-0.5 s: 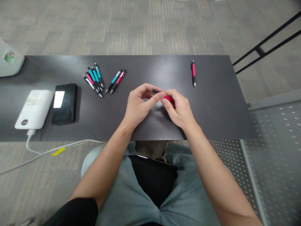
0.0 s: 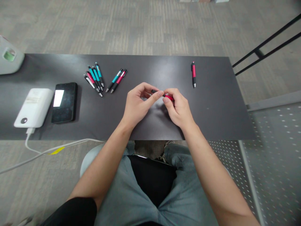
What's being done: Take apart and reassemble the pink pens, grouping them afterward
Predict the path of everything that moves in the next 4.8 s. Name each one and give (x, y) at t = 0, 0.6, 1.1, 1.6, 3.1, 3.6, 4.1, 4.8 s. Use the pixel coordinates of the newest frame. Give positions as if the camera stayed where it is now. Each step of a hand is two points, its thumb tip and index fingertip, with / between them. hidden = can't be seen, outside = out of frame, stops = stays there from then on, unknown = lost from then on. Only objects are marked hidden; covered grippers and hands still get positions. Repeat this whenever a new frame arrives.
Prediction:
pink pen barrel: (170, 97) (171, 100) (171, 101) (172, 101) (171, 103) (173, 101) (176, 99) (176, 99)
black pen grip: (157, 92) (155, 92) (154, 92) (155, 93) (154, 96) (145, 87) (145, 89) (148, 94)
small metal spring: hidden hidden hidden hidden hidden (156, 91) (161, 87) (161, 87)
left hand: (170, 93)/(157, 94) (165, 91)/(154, 92) (169, 95)/(157, 95) (170, 97)/(159, 96) (161, 100)/(156, 97) (154, 92)/(147, 88) (145, 93)/(150, 86) (149, 89)/(148, 87)
right hand: (161, 98)/(159, 97) (160, 98)/(160, 100) (158, 99)/(159, 101) (159, 101)/(159, 102) (158, 101)/(157, 101) (162, 97)/(159, 98) (165, 94)/(163, 97) (165, 93)/(163, 96)

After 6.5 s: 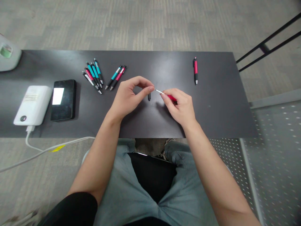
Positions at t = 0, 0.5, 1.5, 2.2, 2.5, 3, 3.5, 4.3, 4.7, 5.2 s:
pink pen barrel: (172, 98) (178, 95) (177, 96) (178, 95) (178, 95) (178, 95) (174, 97) (183, 93) (182, 92) (180, 91)
white ink refill: (161, 93) (169, 86) (168, 87) (168, 86) (168, 87) (168, 87) (164, 91) (159, 95) (160, 95) (158, 92)
left hand: (156, 86)/(151, 90) (150, 92)/(154, 93) (153, 95)/(152, 95) (150, 97)/(155, 95) (151, 96)/(155, 94) (152, 95)/(155, 93) (161, 84)/(156, 88) (161, 101)/(164, 101) (164, 105)/(165, 103) (159, 103)/(162, 105)
right hand: (160, 95)/(159, 99) (168, 88)/(166, 94) (166, 89)/(166, 95) (167, 89)/(166, 95) (166, 88)/(166, 94) (166, 88)/(166, 95) (160, 95)/(161, 98) (172, 88)/(175, 84) (169, 89)/(173, 87) (169, 90)/(175, 84)

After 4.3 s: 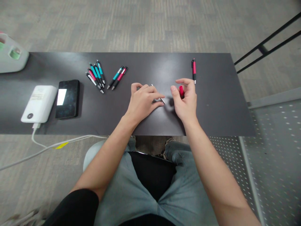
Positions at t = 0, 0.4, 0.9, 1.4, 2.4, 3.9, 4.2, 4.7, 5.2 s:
pink pen barrel: (182, 92) (181, 91) (179, 90) (174, 90) (175, 91) (178, 90) (173, 93) (168, 92) (170, 91)
left hand: (161, 101)/(164, 100) (164, 104)/(165, 102) (159, 102)/(161, 104) (151, 91)/(157, 92) (145, 89)/(149, 89) (136, 83)/(139, 82) (137, 84)/(140, 83) (139, 88)/(141, 85) (140, 97)/(141, 91)
right hand: (171, 87)/(174, 84) (169, 88)/(173, 87) (169, 89)/(174, 84) (169, 92)/(164, 88) (172, 93)/(171, 93) (168, 89)/(177, 95) (166, 92)/(177, 98) (171, 100)/(168, 91) (169, 102)/(168, 91)

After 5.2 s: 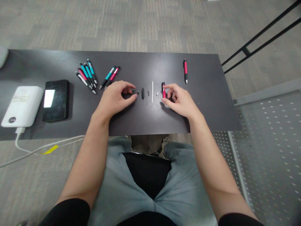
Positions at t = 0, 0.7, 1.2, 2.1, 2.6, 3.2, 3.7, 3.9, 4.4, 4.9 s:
pink pen barrel: (164, 90) (164, 91) (164, 91) (176, 91) (169, 93) (161, 97) (170, 87) (170, 87) (178, 84) (174, 85)
white ink refill: (152, 92) (152, 92) (152, 92) (152, 92) (152, 92) (152, 92) (153, 92) (159, 92) (164, 99) (153, 89)
small white clicker piece: (157, 94) (157, 94) (157, 94) (159, 87) (156, 89) (155, 95) hidden hidden hidden hidden
left hand: (134, 96)/(135, 91) (136, 97)/(138, 91) (149, 105)/(147, 88) (156, 88)/(158, 87) (156, 90)/(154, 89) (160, 97)/(156, 96) (152, 100)/(150, 99) (153, 100)/(152, 100) (149, 101)/(148, 103) (138, 84)/(137, 85)
right hand: (163, 101)/(161, 90) (167, 94)/(167, 85) (165, 95)/(164, 90) (172, 91)/(171, 90) (163, 94)/(162, 91) (154, 100)/(155, 97) (167, 90)/(166, 85) (167, 90)/(167, 85) (176, 88)/(176, 81) (171, 88)/(170, 84)

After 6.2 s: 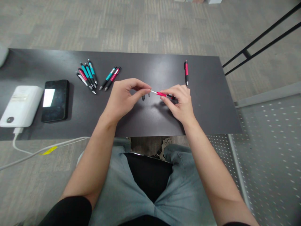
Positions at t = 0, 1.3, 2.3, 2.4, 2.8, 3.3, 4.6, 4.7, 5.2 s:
white ink refill: (156, 93) (156, 93) (163, 84) (161, 86) (157, 88) (156, 89) (162, 87) stops
small metal spring: (149, 95) hidden hidden (147, 77) (149, 78) (149, 81) (160, 81) stops
left hand: (147, 90)/(149, 91) (158, 99)/(156, 87) (153, 92)/(153, 87) (152, 81)/(146, 78) (150, 77)/(142, 75) (150, 78)/(143, 76) (150, 91)/(148, 84) (142, 91)/(144, 88) (145, 97)/(148, 92)

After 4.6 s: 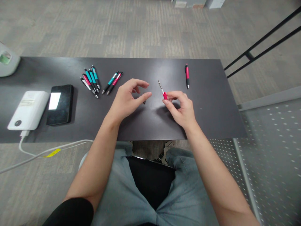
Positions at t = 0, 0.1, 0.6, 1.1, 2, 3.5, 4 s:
black pen grip: (144, 100) (144, 100) (146, 96) (135, 84) (137, 88) (150, 98) (155, 96)
white ink refill: (163, 90) (164, 90) (163, 90) (158, 93) (156, 96) hidden hidden
small metal spring: (160, 85) (162, 84) (162, 84) (154, 88) (150, 93) hidden hidden
left hand: (150, 95)/(148, 88) (143, 95)/(145, 91) (146, 101)/(149, 95) (137, 86)/(136, 82) (139, 90)/(139, 87) (155, 99)/(147, 98) (153, 93)/(149, 91)

